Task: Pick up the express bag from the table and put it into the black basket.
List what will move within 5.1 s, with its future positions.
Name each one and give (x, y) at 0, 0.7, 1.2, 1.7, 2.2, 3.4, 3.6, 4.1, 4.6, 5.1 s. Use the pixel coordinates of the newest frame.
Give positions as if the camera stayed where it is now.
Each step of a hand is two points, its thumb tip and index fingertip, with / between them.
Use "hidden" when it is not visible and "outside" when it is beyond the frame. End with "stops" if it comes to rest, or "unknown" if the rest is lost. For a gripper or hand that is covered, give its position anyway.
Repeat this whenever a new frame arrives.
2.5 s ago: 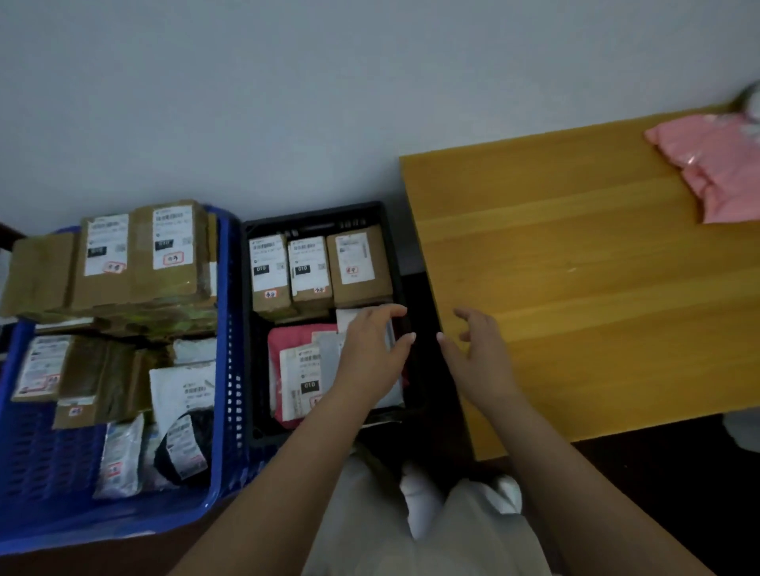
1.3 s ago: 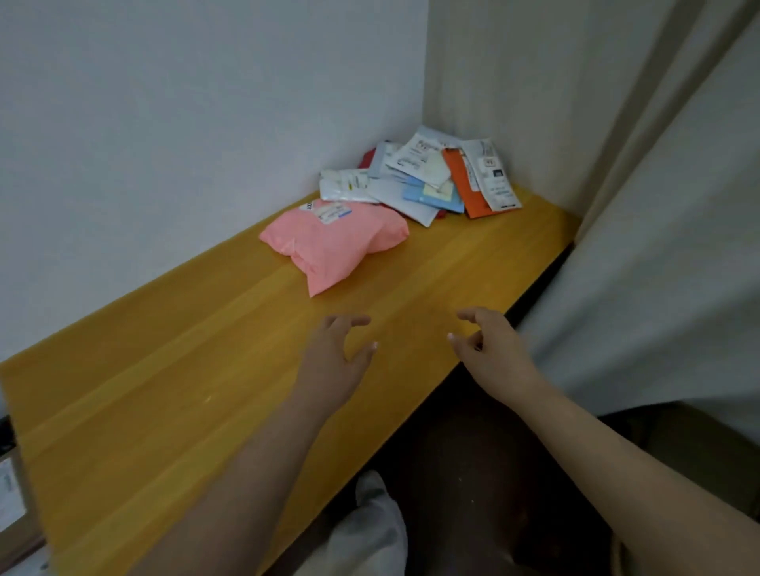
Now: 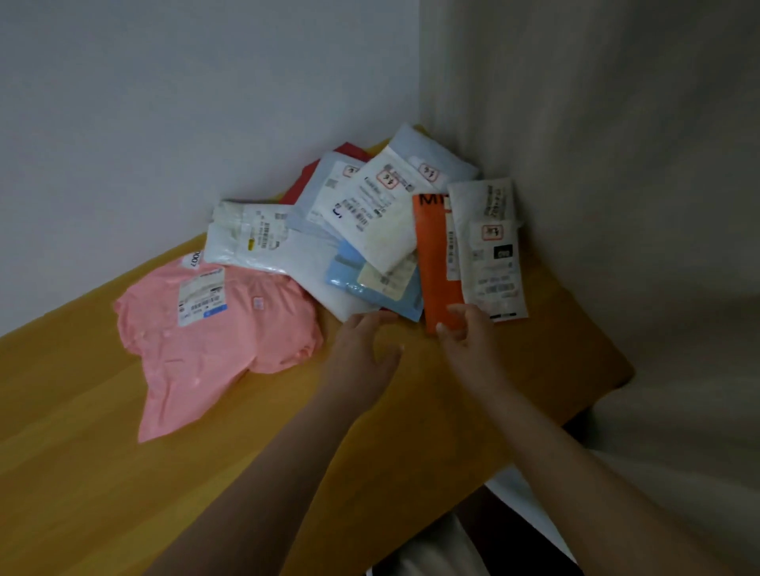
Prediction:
narrow white bubble mailer: (488, 249) (481, 270) (447, 329) (251, 483) (65, 565) outside outside outside outside outside
left hand: (401, 343)/(394, 311) (456, 305)/(438, 276) (414, 325)/(424, 319) (197, 461)/(248, 444) outside outside outside outside outside outside
right hand: (437, 322)/(444, 305) (471, 296)/(507, 279) (446, 335)/(498, 304) (290, 460)/(304, 412) (149, 541)/(153, 552) outside outside outside outside outside

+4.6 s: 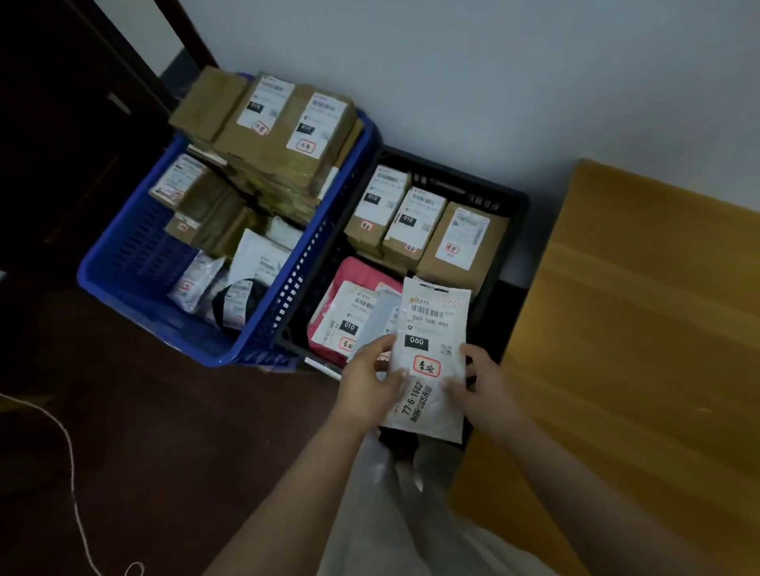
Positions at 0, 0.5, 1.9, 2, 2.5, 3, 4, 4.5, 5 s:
narrow white bubble mailer: (429, 357) (413, 330) hidden hidden hidden hidden hidden hidden hidden
left hand: (404, 370)/(403, 338) (391, 343)/(388, 314) outside unknown
right hand: (444, 377)/(454, 346) (408, 359)/(431, 333) unknown

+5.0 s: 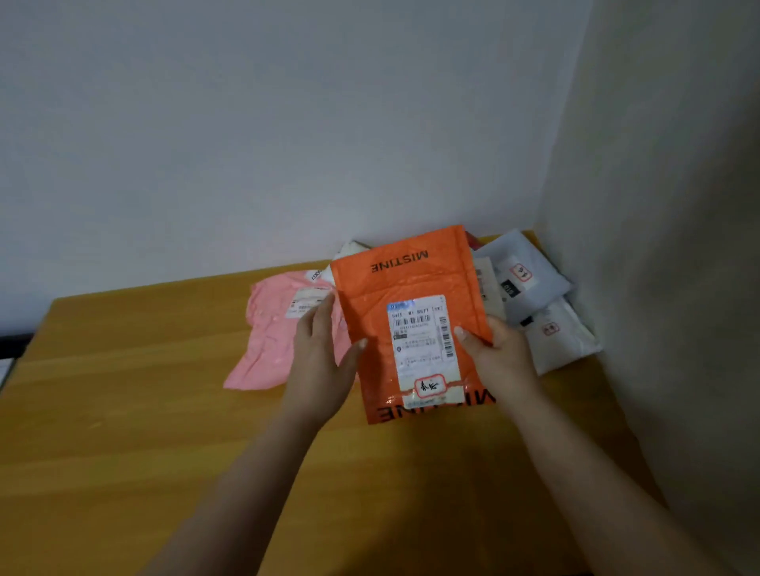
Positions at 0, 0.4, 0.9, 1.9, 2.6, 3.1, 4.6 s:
orange MISTINE mailer: (414, 324) (368, 339) (139, 449) outside outside outside hidden
left hand: (366, 338)/(329, 294) (322, 382)/(294, 337) (79, 516)/(51, 458) outside outside outside outside
right hand: (457, 327)/(452, 321) (407, 343)/(412, 329) (163, 471)/(200, 408) outside outside outside outside

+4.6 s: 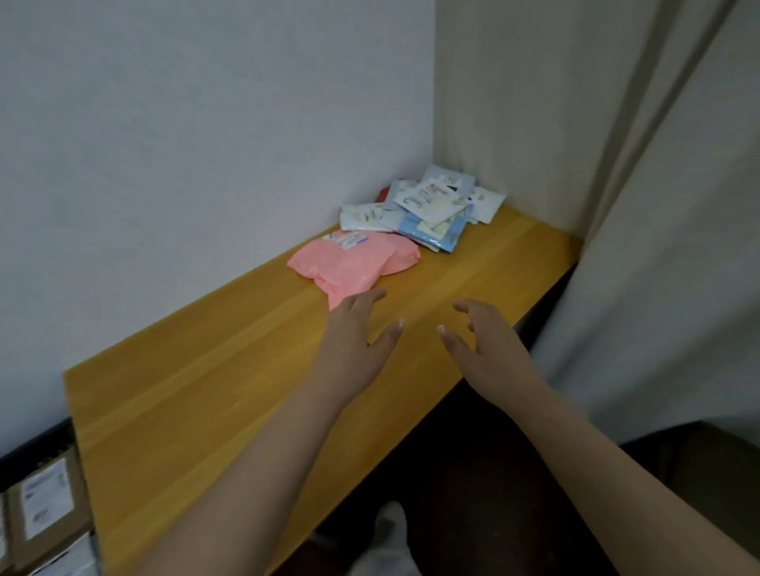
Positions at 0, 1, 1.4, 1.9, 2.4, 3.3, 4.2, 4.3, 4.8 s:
square white padded mailer: (432, 201) (432, 201) (432, 201) (434, 198) (431, 205) (338, 286) (164, 526) (136, 547) outside
left hand: (404, 319)/(386, 284) (440, 204)/(418, 187) (457, 187)/(433, 177) (446, 195)/(423, 202) (418, 199)/(406, 192) (336, 311)/(289, 301) outside outside outside
right hand: (439, 323)/(453, 296) (461, 205)/(465, 197) (462, 192)/(462, 189) (450, 195)/(450, 187) (448, 196)/(453, 178) (375, 254)/(374, 260) (205, 462)/(202, 468) (181, 482)/(180, 488) (102, 567)/(104, 574)

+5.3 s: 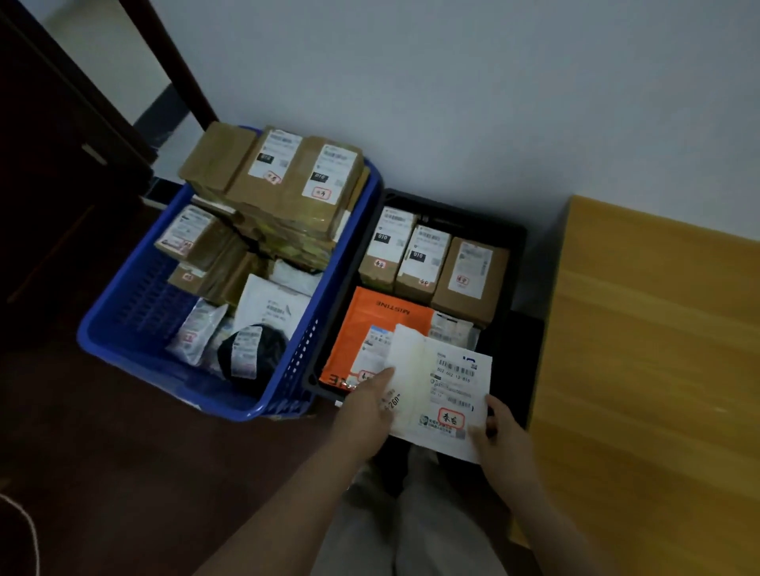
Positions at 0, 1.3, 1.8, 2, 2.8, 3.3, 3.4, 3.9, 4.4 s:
square white padded mailer: (436, 393) (417, 375) stops
left hand: (386, 409)/(390, 365) (429, 331)/(435, 304) (710, 467)/(733, 407) outside unknown
right hand: (470, 424)/(488, 393) (486, 357)/(515, 333) (737, 508)/outside outside unknown

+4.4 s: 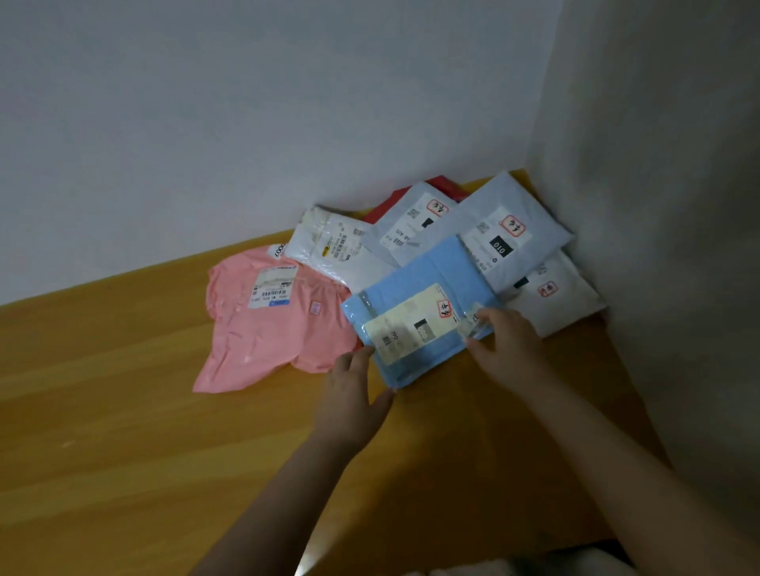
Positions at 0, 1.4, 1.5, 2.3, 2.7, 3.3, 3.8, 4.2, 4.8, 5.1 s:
light blue mailer with cream label: (420, 312) (165, 444) (103, 463) outside outside outside outside outside outside outside
left hand: (394, 384)/(373, 338) (14, 480)/outside outside outside outside outside outside outside outside outside
right hand: (463, 338)/(477, 314) (230, 425)/(238, 435) (159, 450)/(164, 456) outside outside outside outside outside outside outside

